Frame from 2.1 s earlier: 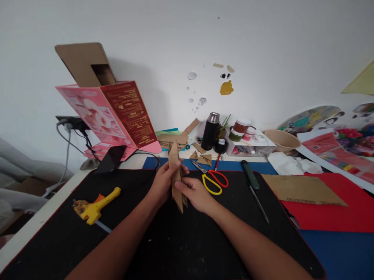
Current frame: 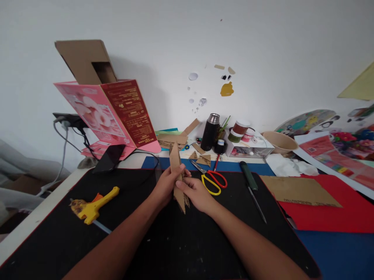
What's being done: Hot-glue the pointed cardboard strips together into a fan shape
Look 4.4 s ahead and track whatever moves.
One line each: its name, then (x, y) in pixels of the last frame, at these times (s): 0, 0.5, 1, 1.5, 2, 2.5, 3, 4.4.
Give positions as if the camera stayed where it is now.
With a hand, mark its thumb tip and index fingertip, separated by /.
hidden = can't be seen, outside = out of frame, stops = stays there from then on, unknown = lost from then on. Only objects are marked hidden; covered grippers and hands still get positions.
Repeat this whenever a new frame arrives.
left hand: (186, 164)/(186, 170) (184, 164)/(184, 174) (183, 162)/(182, 174) (176, 158)/(180, 164) (174, 159)/(185, 161) (176, 158)/(188, 162) (184, 165)/(191, 167) (190, 175)/(192, 168)
right hand: (176, 182)/(178, 193) (176, 181)/(176, 191) (174, 185)/(174, 191) (179, 180)/(176, 187) (182, 176)/(176, 190) (182, 175)/(178, 189) (185, 174)/(180, 186) (191, 168)/(182, 182)

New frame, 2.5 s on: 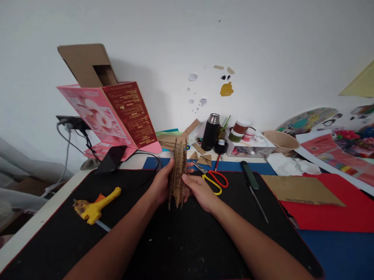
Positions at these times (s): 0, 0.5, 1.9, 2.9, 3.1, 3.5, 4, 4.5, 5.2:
bundle of pointed cardboard strips: (178, 173) (180, 177) (184, 179) (185, 181) (185, 181) (186, 181) (167, 169) (186, 189) (193, 190)
left hand: (176, 158)/(189, 162) (184, 165)/(191, 168) (190, 175)/(193, 168) (191, 178)/(194, 167) (193, 174)/(195, 168) (198, 184)/(195, 171) (174, 165)/(177, 162) (191, 187)/(199, 185) (201, 181)/(201, 198)
right hand: (182, 175)/(179, 189) (185, 174)/(181, 186) (192, 168)/(183, 182) (191, 169)/(187, 186) (191, 168)/(186, 184) (191, 168)/(183, 182) (200, 160)/(187, 171) (199, 163)/(188, 171) (196, 163)/(189, 170)

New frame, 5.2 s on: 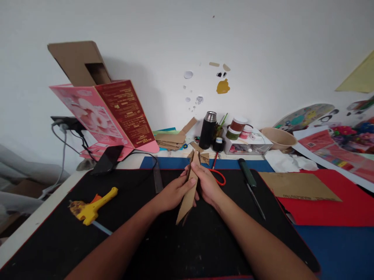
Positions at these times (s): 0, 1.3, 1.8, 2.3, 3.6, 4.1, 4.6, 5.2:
bundle of pointed cardboard strips: (189, 188) (190, 186) (193, 185) (193, 181) (195, 179) (196, 176) (196, 175) (197, 178)
left hand: (197, 179)/(198, 196) (195, 174)/(197, 190) (200, 179)/(201, 191) (199, 178)/(200, 186) (201, 181)/(197, 193) (203, 182)/(200, 194) (202, 179)/(198, 194) (204, 185)/(199, 196)

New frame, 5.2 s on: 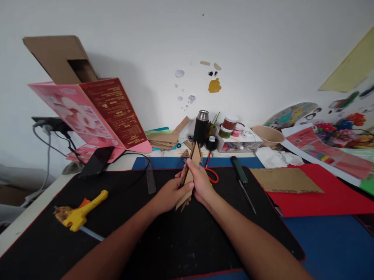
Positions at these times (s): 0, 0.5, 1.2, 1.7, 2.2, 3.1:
bundle of pointed cardboard strips: (189, 177) (193, 173) (188, 176) (185, 180) stops
cardboard offcut with a long arm: (175, 133) (175, 133) (178, 128) (174, 117) (165, 112) (166, 132)
left hand: (196, 183)/(192, 194) (173, 148)/(173, 158) (182, 131)/(177, 127) (179, 106)/(174, 105) (165, 95)/(164, 95) (160, 117)/(158, 118)
right hand: (189, 157)/(185, 166) (197, 152)/(188, 161) (187, 156)/(182, 166) (180, 162)/(178, 169) stops

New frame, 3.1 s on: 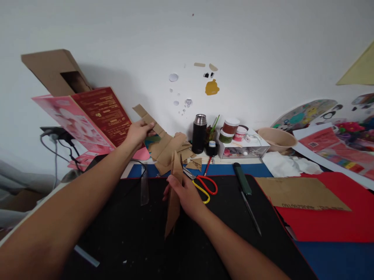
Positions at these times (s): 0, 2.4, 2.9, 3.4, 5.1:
cardboard offcut with a long arm: (162, 138) (165, 142) (164, 142) (157, 145) (163, 144)
left hand: (155, 124)/(154, 125) (165, 143)/(166, 142) (165, 141)/(164, 141) (166, 157)/(167, 157) (166, 149)/(166, 144)

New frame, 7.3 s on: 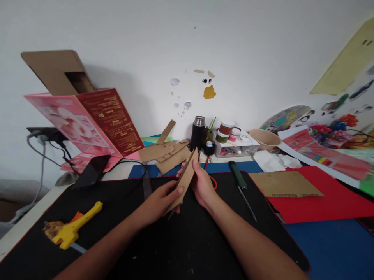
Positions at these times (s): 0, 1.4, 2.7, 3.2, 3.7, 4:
bundle of pointed cardboard strips: (184, 183) (178, 189) (180, 188) (180, 191) (180, 194) (181, 195)
left hand: (186, 187)/(186, 191) (185, 186)/(185, 201) (188, 190)/(184, 201) (190, 193)/(188, 196) (192, 195)/(191, 195) (190, 195)/(190, 188)
right hand: (196, 159)/(184, 164) (181, 167)/(176, 171) (178, 170)/(174, 174) (186, 165)/(177, 170) (184, 167)/(177, 171) (180, 168)/(176, 175)

